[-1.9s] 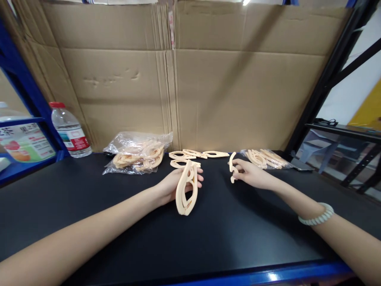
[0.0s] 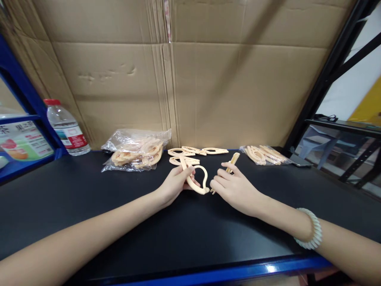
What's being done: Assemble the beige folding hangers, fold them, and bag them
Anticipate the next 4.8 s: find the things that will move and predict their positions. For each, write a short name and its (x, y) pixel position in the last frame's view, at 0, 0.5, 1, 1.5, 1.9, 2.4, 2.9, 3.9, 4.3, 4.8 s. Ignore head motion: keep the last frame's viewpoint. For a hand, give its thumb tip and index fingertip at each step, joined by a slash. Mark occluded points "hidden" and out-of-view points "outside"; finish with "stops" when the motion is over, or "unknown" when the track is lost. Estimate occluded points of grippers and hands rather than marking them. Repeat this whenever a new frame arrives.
beige folding hanger body: (192, 182) (189, 177) (189, 177) (190, 178) (192, 180) (198, 182) (193, 170) (194, 195) (188, 190) (187, 188)
curved beige hanger arm: (227, 171) (229, 163) (226, 170) (225, 168) stops
small beige hanger extension: hidden hidden hidden hidden hidden hidden (227, 177) (229, 201) (229, 165) (232, 167)
beige hanger hook: (204, 173) (201, 169) (202, 168) (202, 169) (204, 172) (219, 189) (198, 199) (195, 209) (192, 199) (201, 180)
left hand: (197, 166)/(194, 174) (192, 164)/(191, 172) (193, 164)/(192, 171) (194, 165)/(192, 172) (199, 170)/(197, 173) (204, 178)/(204, 168) (194, 171)/(199, 164) (202, 185)/(199, 188) (199, 172)/(199, 183) (190, 162)/(189, 169)
right hand: (216, 183)/(217, 191) (228, 172)/(227, 176) (236, 170)/(227, 178) (227, 180)/(226, 175) (220, 182)/(210, 174) (216, 182)/(207, 171) (218, 167)/(216, 166) (211, 185)/(218, 196) (226, 165)/(225, 173) (243, 167)/(226, 166)

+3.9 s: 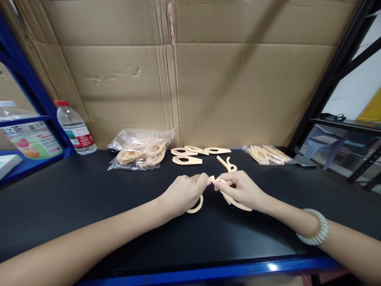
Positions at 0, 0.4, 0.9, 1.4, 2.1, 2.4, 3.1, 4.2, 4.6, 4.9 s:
beige folding hanger body: (197, 194) (190, 189) (190, 187) (191, 188) (206, 181) (203, 183) (201, 183) (203, 169) (199, 168) (199, 167)
small beige hanger extension: (232, 199) (232, 164) (235, 166) (235, 166) hidden hidden hidden hidden hidden hidden
beige hanger hook: (198, 207) (195, 197) (203, 179) (205, 178) (220, 177) (221, 175) (223, 173) (215, 164) stops
left hand: (205, 184)/(202, 187) (202, 171)/(202, 182) (193, 162)/(192, 168) (197, 163)/(193, 169) (208, 185)/(208, 179) (209, 191)/(206, 193) (212, 196)/(210, 203) (203, 183)/(209, 180) (202, 179)/(205, 178) (199, 179)/(205, 178)
right hand: (214, 184)/(221, 195) (229, 164)/(228, 172) (246, 166)/(229, 166) (213, 201)/(203, 190) (214, 191)/(217, 189) (213, 193)/(217, 193) (219, 176)/(216, 176) (219, 176)/(213, 174) (218, 176)/(211, 173) (228, 173)/(223, 169)

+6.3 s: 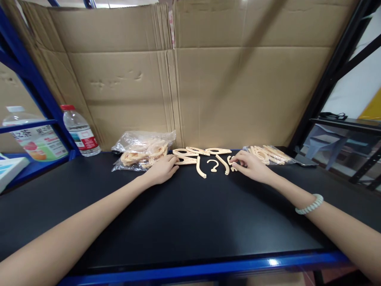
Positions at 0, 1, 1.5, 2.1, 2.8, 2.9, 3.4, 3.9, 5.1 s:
beige folding hanger body: (183, 160) (211, 179) (203, 174) (205, 179) (202, 198) (201, 201) (197, 208) (191, 185) (198, 184)
small beige hanger extension: hidden hidden hidden (238, 157) (238, 182) (238, 188) (243, 214) (247, 145) (239, 163)
left hand: (178, 166)/(179, 165) (209, 190)/(213, 168) (197, 168)/(197, 176) (205, 174)/(203, 183) (211, 183)/(213, 189) (211, 185)/(211, 193) (214, 188)/(208, 198) (205, 171)/(209, 175) (193, 157)/(203, 166)
right hand: (234, 164)/(230, 165) (218, 182)/(222, 184) (219, 178)/(220, 183) (222, 173)/(228, 170) (222, 180)/(219, 185) (223, 184)/(218, 189) (225, 196)/(221, 203) (242, 153)/(238, 150) (211, 201)/(209, 201)

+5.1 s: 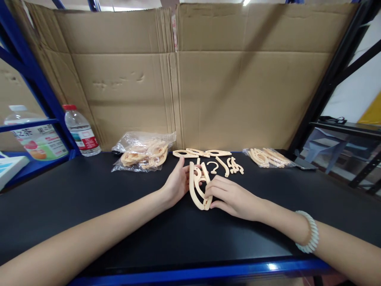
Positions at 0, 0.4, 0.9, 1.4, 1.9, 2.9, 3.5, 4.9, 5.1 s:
beige folding hanger body: (198, 187) (202, 181) (197, 179) (192, 179) (190, 178) (194, 180) (197, 184) (196, 173) (196, 179)
curved beige hanger arm: hidden hidden (230, 176) (233, 173) (225, 163) (224, 165) (224, 165) hidden (222, 164)
small beige hanger extension: hidden hidden hidden hidden hidden hidden hidden (227, 182) (227, 190)
beige hanger hook: hidden hidden (208, 172) (202, 170) (201, 170) (205, 172) (209, 177) (202, 199) (199, 199)
left hand: (193, 159)/(203, 168) (205, 174)/(206, 184) (203, 170)/(204, 182) (192, 167)/(195, 177) (192, 166)/(194, 176) (197, 167)/(198, 178) (202, 175)/(201, 182) (196, 172)/(202, 164) (200, 179)/(207, 170)
right hand: (210, 204)/(208, 203) (214, 190)/(211, 190) (223, 186)/(218, 191) (222, 179)/(215, 179) (228, 168)/(223, 172) (224, 176)/(220, 174) (224, 173)/(218, 167) (221, 169)/(224, 167) (216, 176)/(214, 176)

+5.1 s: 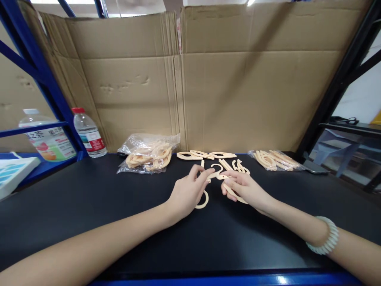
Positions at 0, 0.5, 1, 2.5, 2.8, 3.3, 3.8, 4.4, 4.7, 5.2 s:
beige folding hanger body: (201, 182) (200, 195) (194, 197) (203, 191) (201, 185) (202, 185) (199, 187) (190, 176) (194, 172) (199, 170)
small beige hanger extension: (233, 193) (234, 202) (238, 171) hidden hidden hidden hidden hidden hidden hidden
beige hanger hook: (204, 203) (200, 209) (199, 208) (228, 184) (226, 186) (225, 189) (227, 191) (237, 171) (234, 170) (216, 170)
left hand: (205, 181)/(213, 173) (211, 189)/(207, 194) (208, 178)/(209, 187) (204, 176)/(200, 168) (219, 196)/(219, 194) (212, 193)/(213, 195) (214, 194)/(212, 198) (207, 185)/(209, 184) (197, 178)/(199, 181) (204, 184)/(210, 179)
right hand: (222, 178)/(220, 179) (218, 188)/(222, 199) (232, 170)/(230, 174) (222, 194)/(220, 194) (222, 193)/(223, 192) (219, 200)/(222, 195) (219, 196)/(222, 195) (231, 169)/(231, 172) (229, 172)/(227, 173) (220, 172)/(218, 172)

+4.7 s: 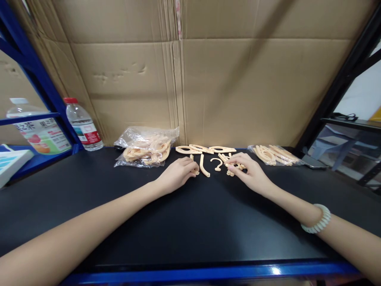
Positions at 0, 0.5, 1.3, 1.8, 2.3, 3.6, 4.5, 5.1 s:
beige hanger hook: (233, 164) (215, 165) (215, 164) (215, 164) (209, 162) stops
beige folding hanger body: (201, 149) (201, 149) (201, 149) (201, 149) (201, 149) (212, 139) (208, 177) (207, 177)
left hand: (196, 172)/(198, 175) (203, 178)/(210, 173) (201, 175)/(202, 176) (200, 176)/(203, 173) (201, 175)/(203, 174) (193, 163)/(198, 163) (207, 167)/(209, 164) (200, 163)/(199, 171)
right hand: (229, 166)/(227, 167) (220, 166)/(217, 166) (239, 170)/(237, 167) (231, 170)/(225, 164) (217, 175)/(209, 168) (216, 142)/(211, 139) (225, 182)/(217, 169) (231, 168)/(234, 169)

